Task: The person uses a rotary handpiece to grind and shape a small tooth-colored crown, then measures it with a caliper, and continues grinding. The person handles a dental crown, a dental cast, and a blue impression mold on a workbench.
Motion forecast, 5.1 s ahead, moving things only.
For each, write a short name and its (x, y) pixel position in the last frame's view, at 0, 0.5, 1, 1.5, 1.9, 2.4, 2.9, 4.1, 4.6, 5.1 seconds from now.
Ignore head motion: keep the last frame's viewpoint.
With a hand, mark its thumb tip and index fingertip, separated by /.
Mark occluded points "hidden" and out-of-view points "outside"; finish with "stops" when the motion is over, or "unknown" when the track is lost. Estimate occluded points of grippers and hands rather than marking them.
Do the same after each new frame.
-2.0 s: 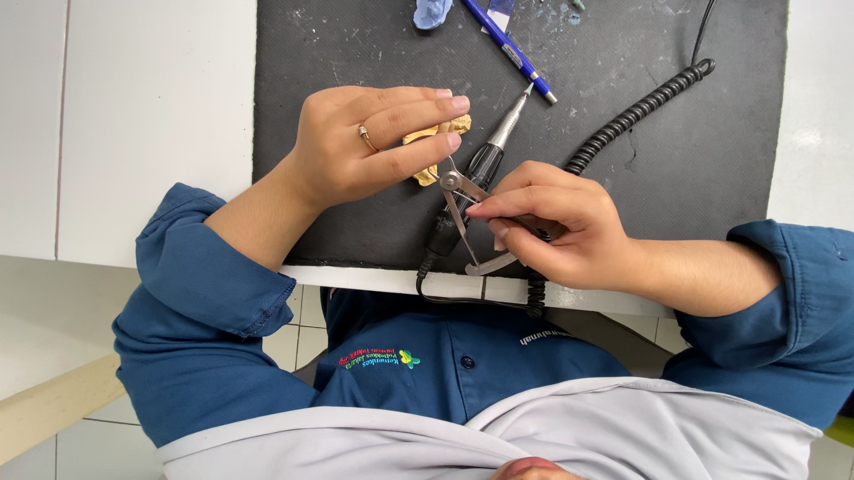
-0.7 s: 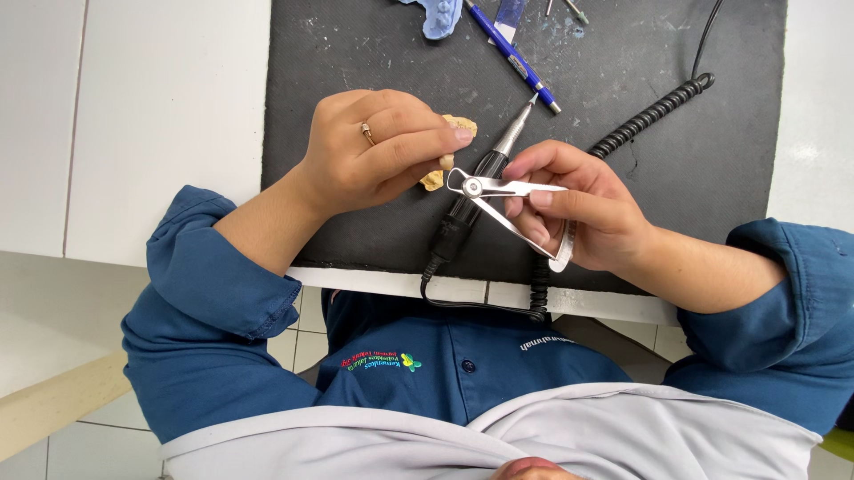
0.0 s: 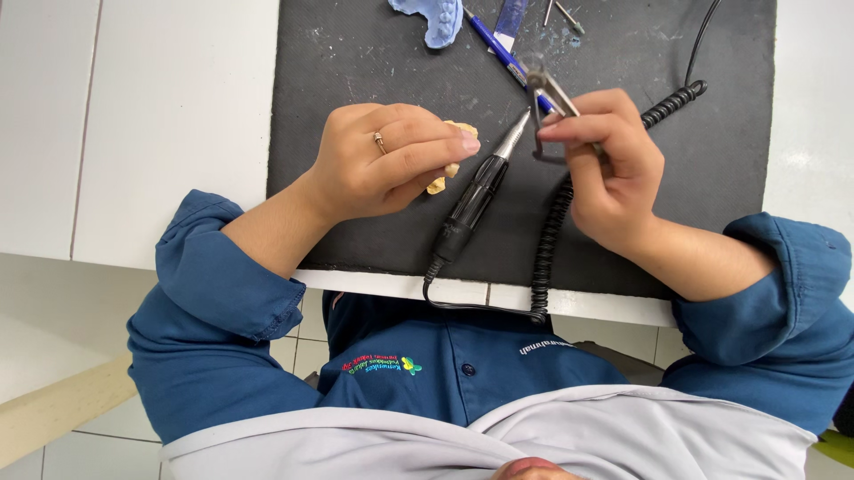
small tooth-colored dental crown: (451, 169) (443, 158) (459, 117) (452, 122) (441, 111) (434, 108) (448, 139) (459, 157) (463, 140) (464, 142)
metal dental caliper: (555, 117) (566, 30) (564, 52) (549, 39) (524, 114) (528, 97) (531, 187) (482, 197) stops
left hand: (459, 157)/(472, 148) (453, 167)/(461, 146) (464, 132)/(467, 115) (454, 131)/(463, 115) (445, 120)/(455, 100) (441, 118)/(451, 97) (447, 144)/(463, 120) (456, 167)/(475, 140) (458, 153)/(467, 131) (458, 156)/(466, 133)
right hand: (576, 131)/(557, 136) (609, 79)/(581, 50) (586, 107)/(567, 83) (548, 75)/(577, 28) (572, 75)/(570, 42) (522, 111)/(548, 64) (558, 188)/(503, 170) (499, 199)/(464, 192) (505, 188)/(471, 198) (503, 186)/(472, 201)

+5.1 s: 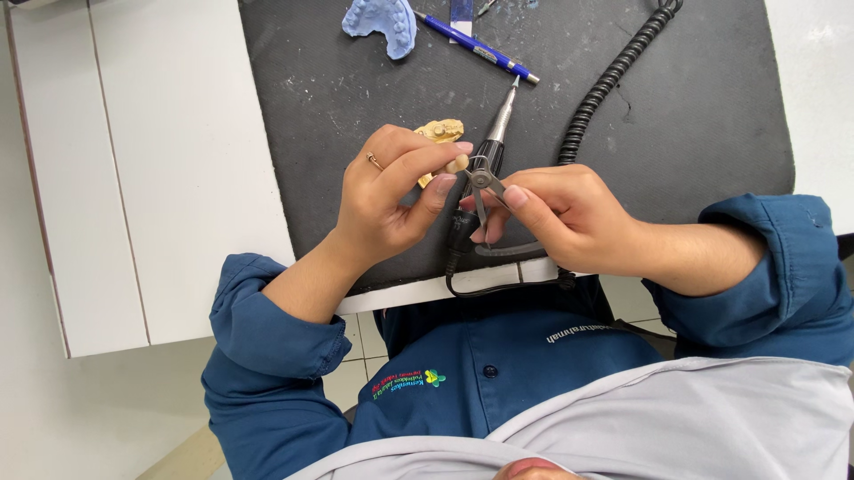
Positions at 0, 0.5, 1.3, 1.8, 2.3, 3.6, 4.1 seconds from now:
small tooth-colored dental crown: (459, 163) (457, 173) (459, 181) (462, 173) (459, 188) stops
left hand: (456, 178)/(458, 153) (458, 181)/(461, 162) (463, 188)/(468, 167) (461, 183)/(465, 165) (463, 195)/(468, 175) stops
right hand: (510, 194)/(483, 208) (510, 203)/(479, 198) (508, 204)/(486, 210) (511, 201)/(493, 212) (512, 202)/(500, 219) stops

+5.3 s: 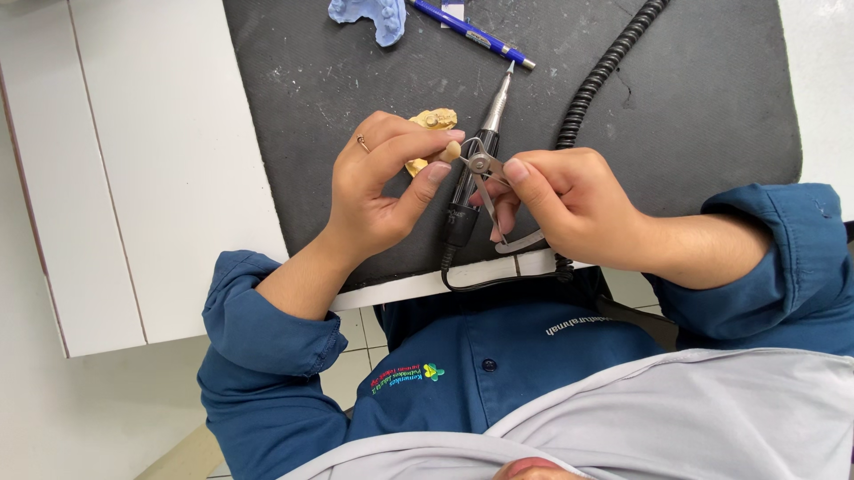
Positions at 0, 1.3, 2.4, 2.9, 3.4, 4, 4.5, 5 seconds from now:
small tooth-colored dental crown: (451, 151) (451, 164) stops
left hand: (449, 165)/(451, 139) (450, 173)/(455, 152) (449, 173)/(458, 155) (448, 171)/(459, 153) (447, 171)/(460, 150) (448, 171)/(459, 150) stops
right hand: (514, 171)/(487, 201) (511, 183)/(495, 200) (513, 185)/(495, 206) (511, 185)/(494, 204) (511, 185)/(496, 204) (511, 184)/(495, 203) (512, 184)/(498, 203) (513, 185)/(506, 212)

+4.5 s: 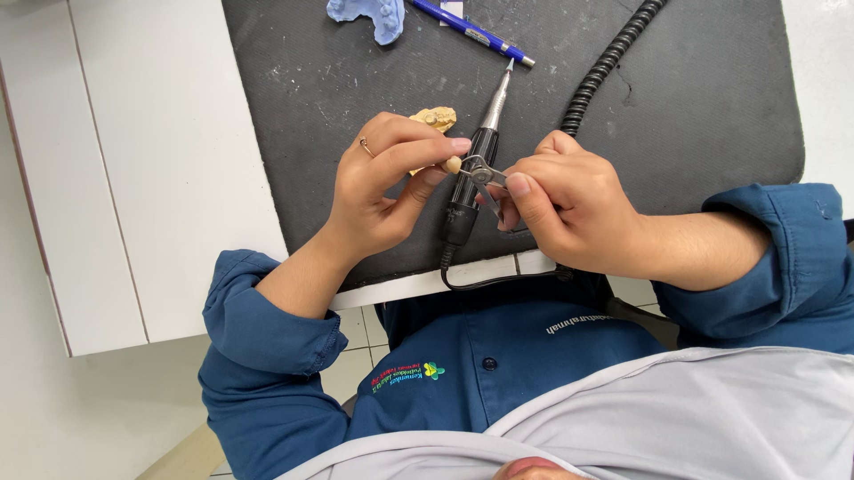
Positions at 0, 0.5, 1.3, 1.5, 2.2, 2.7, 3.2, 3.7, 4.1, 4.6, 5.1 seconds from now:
small tooth-colored dental crown: (452, 164) (453, 168) (453, 167) (453, 166) (452, 160) (450, 157) (419, 147) (396, 131) (402, 140) (421, 180) (456, 184)
metal dental caliper: (492, 189) (493, 190) (493, 186) (493, 185) (492, 186) (494, 183) (533, 84) outside stops
black and silver rotary handpiece: (480, 148) (480, 148) (480, 148) (480, 148) (480, 148) (480, 148) (480, 148) (480, 180) (538, 201) (624, 201) (633, 246)
left hand: (448, 169)/(458, 150) (448, 170)/(458, 155) (450, 175)/(454, 158) (449, 177)/(451, 163) (445, 172)/(445, 158) (448, 173)/(442, 154) (423, 159)/(416, 144) (403, 139)/(396, 122) (411, 148)/(401, 131) (441, 185)/(436, 165) (462, 194)/(461, 178)
right hand: (512, 182)/(498, 201) (514, 183)/(507, 210) (512, 186)/(517, 213) (511, 185)/(516, 209) (508, 180)/(495, 197) (510, 176)/(500, 200) outside (501, 177)/(456, 171) (500, 191)/(529, 193) (597, 249)/(599, 170) (571, 243)/(621, 210)

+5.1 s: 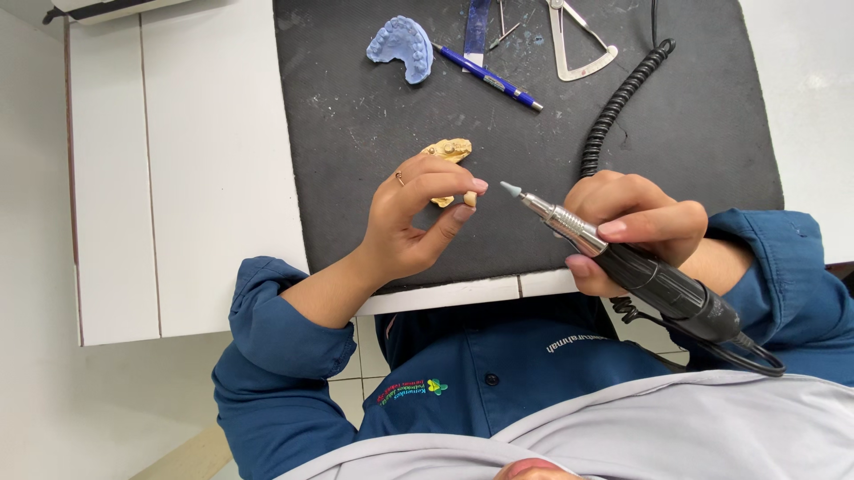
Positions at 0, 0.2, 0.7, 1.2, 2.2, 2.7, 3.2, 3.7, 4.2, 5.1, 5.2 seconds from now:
small tooth-colored dental crown: (470, 199) (472, 200) (473, 206) (480, 215) (482, 217) (479, 220) (478, 223) (478, 224) (477, 227) stops
black and silver rotary handpiece: (627, 267) (622, 250) (603, 286) (603, 285) (601, 279) (597, 282) (596, 284) (597, 286) (601, 282) (602, 285) (599, 291)
left hand: (474, 209)/(475, 193) (477, 210)/(478, 194) (477, 216)/(481, 200) (483, 228)/(482, 205) (485, 229)/(482, 209) (485, 230)/(482, 213) (483, 231)/(485, 214) stops
right hand: (571, 259)/(614, 223) (572, 250)/(590, 209) (540, 295)/(560, 260) (555, 277)/(550, 257) (553, 274)/(547, 249) (551, 277)/(544, 256) (551, 280)/(545, 259) stops

